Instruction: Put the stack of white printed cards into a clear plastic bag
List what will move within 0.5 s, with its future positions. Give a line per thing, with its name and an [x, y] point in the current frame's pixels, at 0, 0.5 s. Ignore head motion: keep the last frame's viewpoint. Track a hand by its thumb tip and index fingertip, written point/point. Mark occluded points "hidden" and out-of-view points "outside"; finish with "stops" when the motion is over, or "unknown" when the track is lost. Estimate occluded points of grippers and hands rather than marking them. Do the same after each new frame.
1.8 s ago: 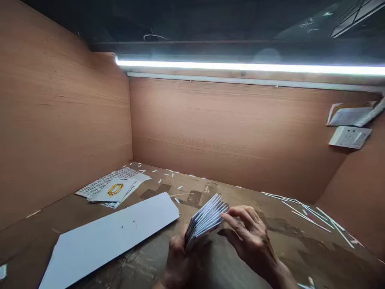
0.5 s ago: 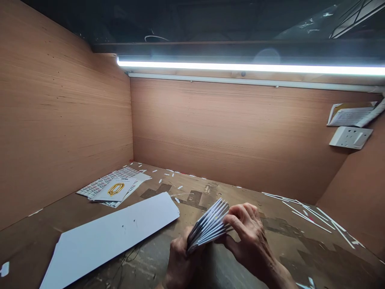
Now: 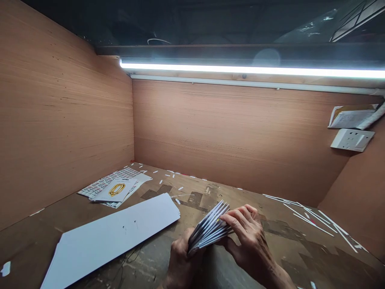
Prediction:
right hand: [225, 231]/[220, 221] [228, 232]/[223, 228]

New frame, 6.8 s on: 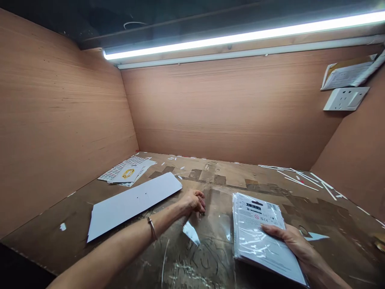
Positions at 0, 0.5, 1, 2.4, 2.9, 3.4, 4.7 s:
stack of white printed cards: [262, 234] [275, 236] [268, 240] hidden [266, 274] [269, 273] outside
clear plastic bag: [209, 217] [209, 222] [206, 223] [203, 237] [205, 234] [204, 234] [210, 221]
left hand: [203, 210]/[206, 198] [223, 202]/[229, 207] outside/[223, 250] [202, 242]/[196, 250] [187, 244]/[189, 263] outside [230, 247]/[223, 247]
right hand: [262, 227]/[261, 224] [274, 223]/[266, 214] [264, 231]/[265, 231] unknown

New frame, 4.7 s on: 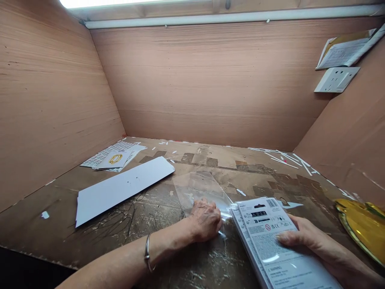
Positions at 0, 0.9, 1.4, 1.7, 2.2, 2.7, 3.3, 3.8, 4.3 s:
stack of white printed cards: [277, 247] [273, 245] [255, 247] [248, 243] [249, 244] [236, 240] [229, 234] [224, 216] [228, 212]
clear plastic bag: [202, 199] [199, 197] [198, 193] [203, 192] [212, 221] [215, 186] [212, 182] [203, 159] [207, 157]
left hand: [220, 219]/[214, 220] [222, 204]/[218, 209] [225, 203]/[222, 205] [226, 199]/[223, 203] [230, 213]/[228, 213] [194, 209]/[197, 195] [196, 206]/[197, 205] [191, 201]/[192, 199] [198, 206]/[198, 199]
right hand: [279, 236]/[263, 220] [278, 237]/[255, 214] [269, 253]/[239, 220] [265, 255]/[231, 204] [259, 259]/[230, 212] [264, 254]/[232, 214] [259, 255]/[231, 198] [247, 226]/[232, 185] [247, 217]/[235, 183]

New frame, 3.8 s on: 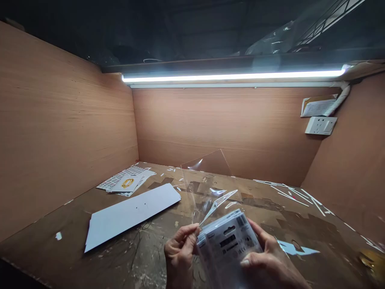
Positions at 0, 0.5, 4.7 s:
stack of white printed cards: [230, 250] [232, 245] [243, 234]
clear plastic bag: [209, 189] [213, 188] [240, 227]
left hand: [199, 230]/[199, 229] [205, 236]/[204, 229] unknown
right hand: [251, 262]/[236, 218] [251, 252]/[239, 216] [251, 257]/[248, 254]

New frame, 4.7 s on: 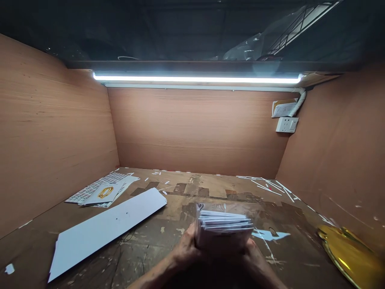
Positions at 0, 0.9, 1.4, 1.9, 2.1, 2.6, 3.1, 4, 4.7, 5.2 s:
stack of white printed cards: [224, 231] [221, 220] [219, 216] [209, 212] [207, 214] [196, 211] stops
clear plastic bag: [224, 223] [221, 222] [220, 219] [210, 216] [208, 219] [204, 219] [199, 217] [196, 218] [199, 219] [199, 221]
thin adhesive backing strip: hidden hidden hidden hidden hidden hidden hidden hidden [210, 247] [215, 281]
right hand: [235, 251]/[232, 248] [231, 237]/[231, 237] [230, 236]/[226, 230] [223, 210]/[226, 209] [220, 212]/[222, 220] [213, 223]/[204, 216] [211, 224]/[208, 224] [222, 241]/[215, 222] [226, 252]/[228, 261] outside

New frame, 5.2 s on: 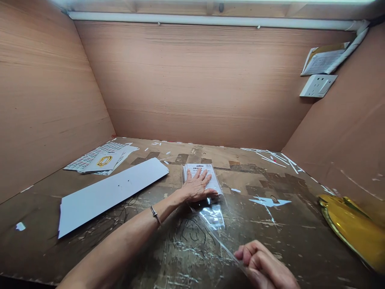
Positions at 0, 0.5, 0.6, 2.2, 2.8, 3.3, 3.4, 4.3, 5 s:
stack of white printed cards: [202, 181] [202, 181] [202, 181] [202, 181] [202, 181] [212, 180] [217, 165] [208, 187] [209, 216]
clear plastic bag: [203, 189] [206, 189] [206, 189] [206, 189] [206, 189] [212, 184] [216, 168] [208, 190] [209, 215]
left hand: [217, 192]/[213, 176] [195, 191]/[207, 183] [182, 203]/[203, 201] unknown

